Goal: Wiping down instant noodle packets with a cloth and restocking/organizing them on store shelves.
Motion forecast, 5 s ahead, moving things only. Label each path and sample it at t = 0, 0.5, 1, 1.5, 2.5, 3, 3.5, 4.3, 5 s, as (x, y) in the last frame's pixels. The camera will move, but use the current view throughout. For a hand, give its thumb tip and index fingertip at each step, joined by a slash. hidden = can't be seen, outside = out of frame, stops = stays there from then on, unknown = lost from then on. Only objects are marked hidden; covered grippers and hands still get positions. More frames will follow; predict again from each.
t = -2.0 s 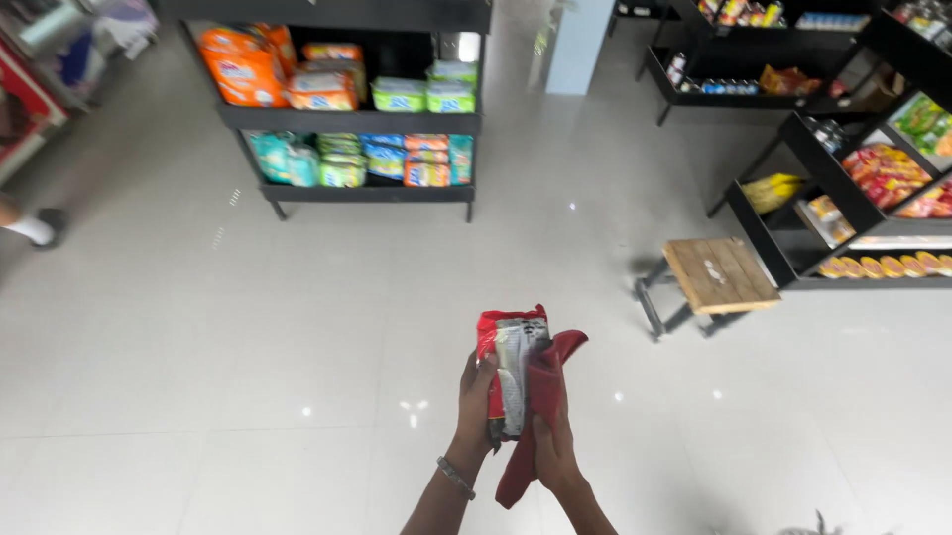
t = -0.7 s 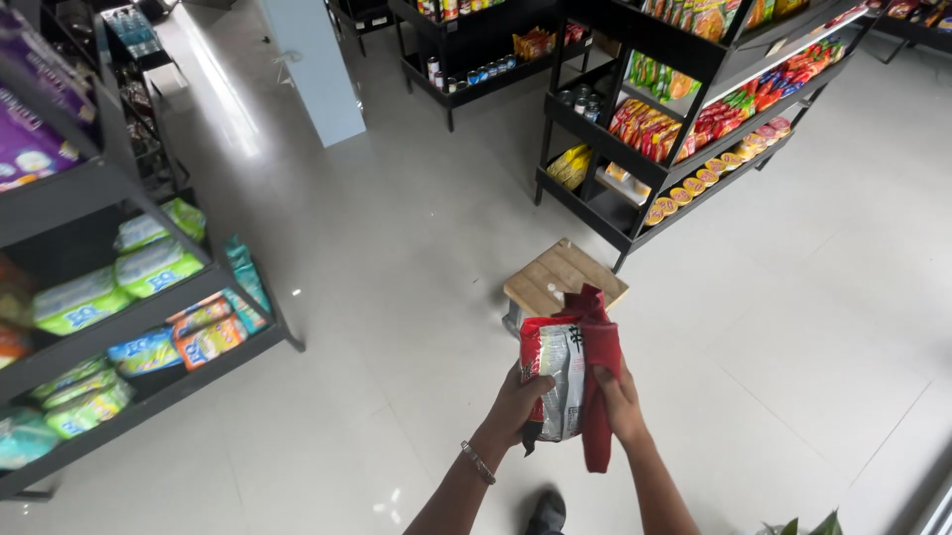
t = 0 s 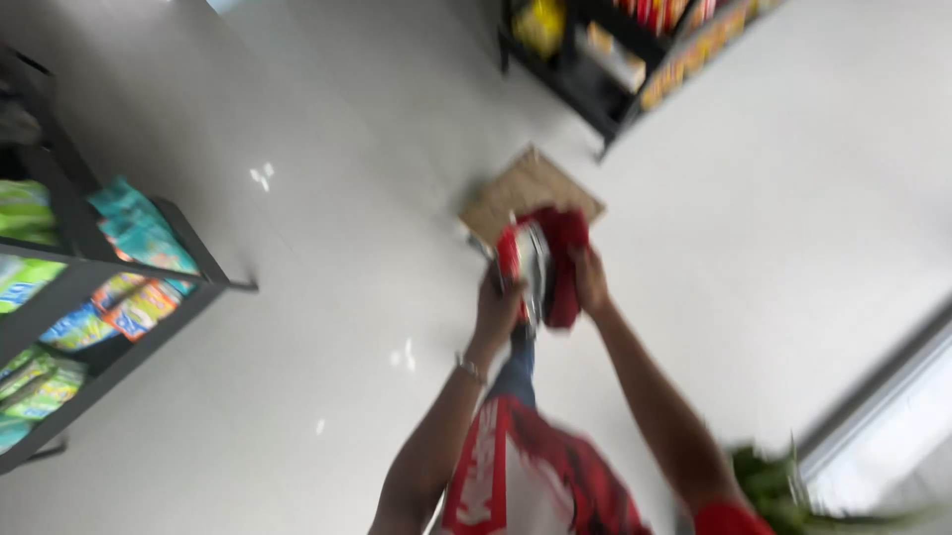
red Shin Ramyun noodle packet: (522, 270) (486, 285) (728, 185) outside outside outside outside outside outside
red cleaning cloth: (562, 260) (538, 246) (579, 230) stops
left hand: (522, 284)/(508, 255) (489, 283)/(465, 262) (694, 158)/(703, 137) outside outside outside outside outside outside
right hand: (572, 247)/(561, 244) (522, 272)/(521, 259) (737, 204)/(729, 179) outside outside outside outside outside outside

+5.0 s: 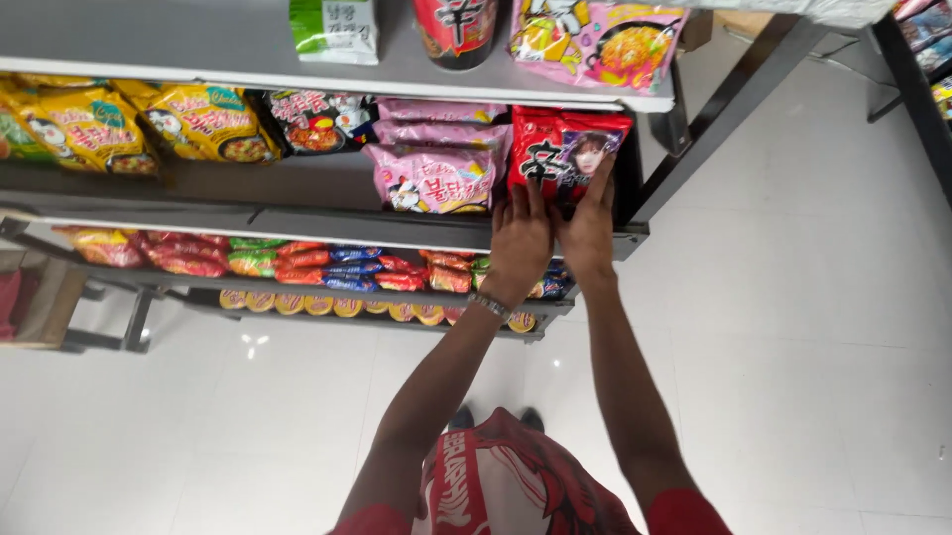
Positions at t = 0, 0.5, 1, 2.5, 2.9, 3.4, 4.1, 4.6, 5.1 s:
left hand: (542, 216)/(522, 176) (397, 337)/(373, 302) outside outside outside outside outside outside outside
right hand: (547, 202)/(614, 153) (469, 294)/(485, 233) (279, 457)/(259, 414) outside outside outside outside outside outside

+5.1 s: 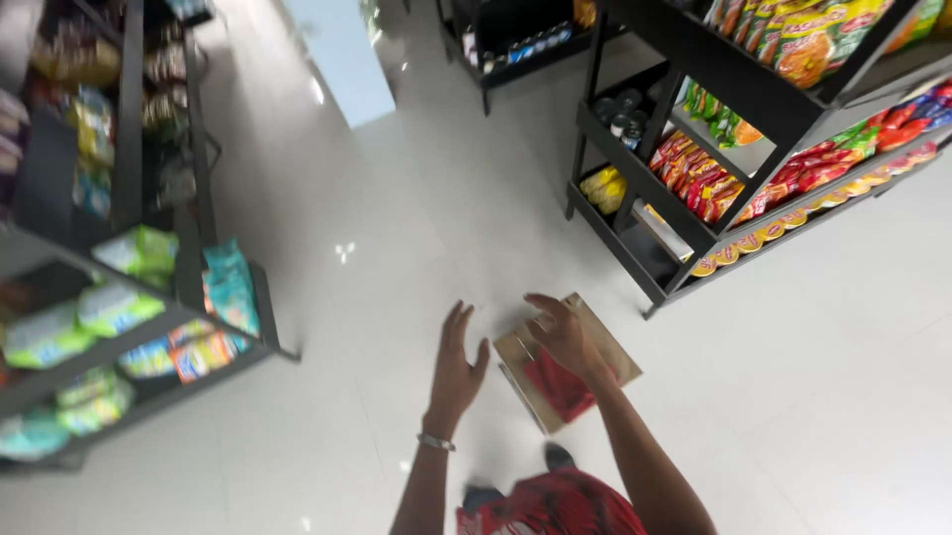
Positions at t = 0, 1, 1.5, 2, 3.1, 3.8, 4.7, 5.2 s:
left hand: (485, 341)/(469, 305) (577, 307)/(587, 266) (536, 186)/(546, 149) (574, 104)/(588, 63) outside outside outside outside
right hand: (528, 324)/(527, 298) (635, 315)/(654, 296) (600, 212)/(617, 199) (657, 125)/(682, 111) outside outside outside outside

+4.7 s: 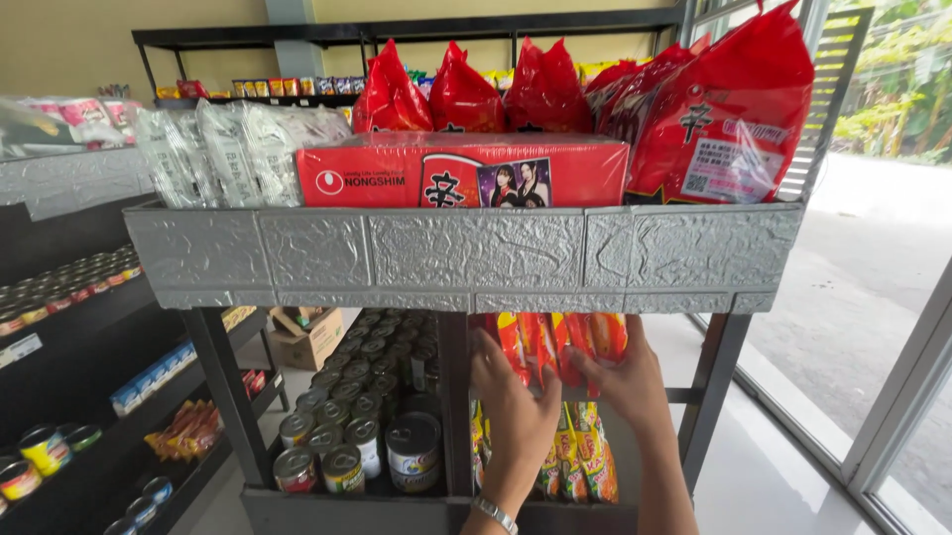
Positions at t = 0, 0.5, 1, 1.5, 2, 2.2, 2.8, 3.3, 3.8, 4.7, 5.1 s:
bunch of orange-yellow Pancit Canton packets: (553, 346) (561, 346) (557, 354) (562, 361) (574, 355) (568, 354) (563, 355) (562, 362) (564, 357) (571, 368) (573, 364)
left hand: (547, 368)/(477, 332) (548, 356)/(509, 332) (554, 358)/(476, 306) (557, 374)/(490, 317) (564, 384)/(491, 331) (556, 387)/(494, 340) (548, 407)/(490, 364) (543, 418)/(488, 376) (543, 424)/(478, 376) (539, 433)/(509, 398) (570, 439)/(573, 387)
right hand: (569, 352)/(613, 297) (572, 355)/(617, 294) (570, 369)/(600, 314) (585, 373)/(615, 321) (598, 379)/(639, 326) (597, 379)/(638, 329) (617, 377)/(614, 367) (611, 405)/(626, 379) (572, 394)/(676, 364) (591, 382)/(628, 343) (596, 396)/(624, 347)

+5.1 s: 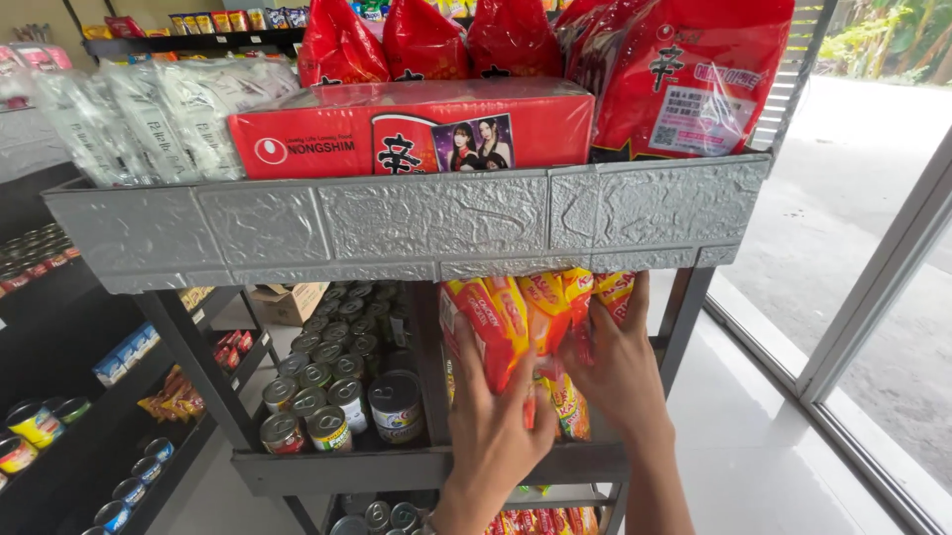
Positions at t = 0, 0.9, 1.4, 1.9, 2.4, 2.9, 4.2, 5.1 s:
bunch of orange-yellow Pancit Canton packets: (535, 315) (541, 308) (550, 312) (557, 325) (569, 327) (598, 364) outside outside
left hand: (537, 386)/(538, 337) (560, 339)/(505, 307) (562, 358)/(529, 324) (559, 376)/(524, 336) (577, 388)/(538, 347) (592, 430)/(558, 387) outside outside
right hand: (561, 342)/(588, 291) (548, 337)/(587, 283) (556, 349)/(588, 315) (577, 348)/(607, 324) (588, 362)/(606, 353) (623, 451)/(639, 459) outside outside

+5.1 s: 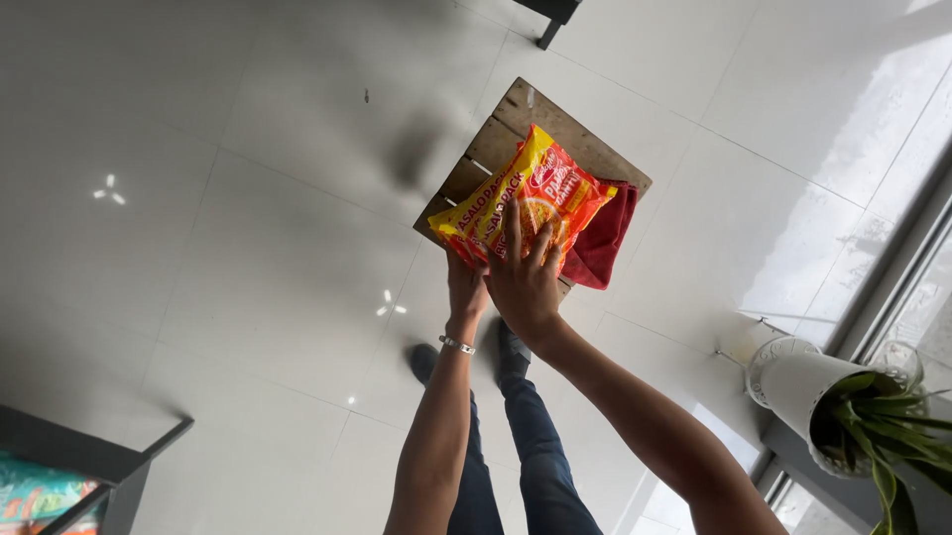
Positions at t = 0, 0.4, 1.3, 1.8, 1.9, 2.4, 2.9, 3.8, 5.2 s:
bunch of orange-yellow Pancit Canton packets: (521, 208) (510, 223) (491, 253) (488, 240) (490, 238) (502, 222) (501, 236) (490, 224) (474, 235)
left hand: (486, 256)/(445, 220) (437, 245)/(416, 233) (444, 263)/(438, 238) (450, 261)/(446, 236) (450, 267)/(448, 242) (466, 256)/(440, 240) (476, 261)/(442, 240) (482, 237)/(460, 221) (500, 259)/(447, 254)
right hand: (482, 268)/(491, 232) (493, 251)/(506, 203) (527, 223)/(544, 190) (523, 198)/(530, 184) (515, 198)/(530, 180) (524, 177)/(520, 179) (514, 219)/(520, 165) (504, 205)/(517, 148) (517, 232)/(503, 188)

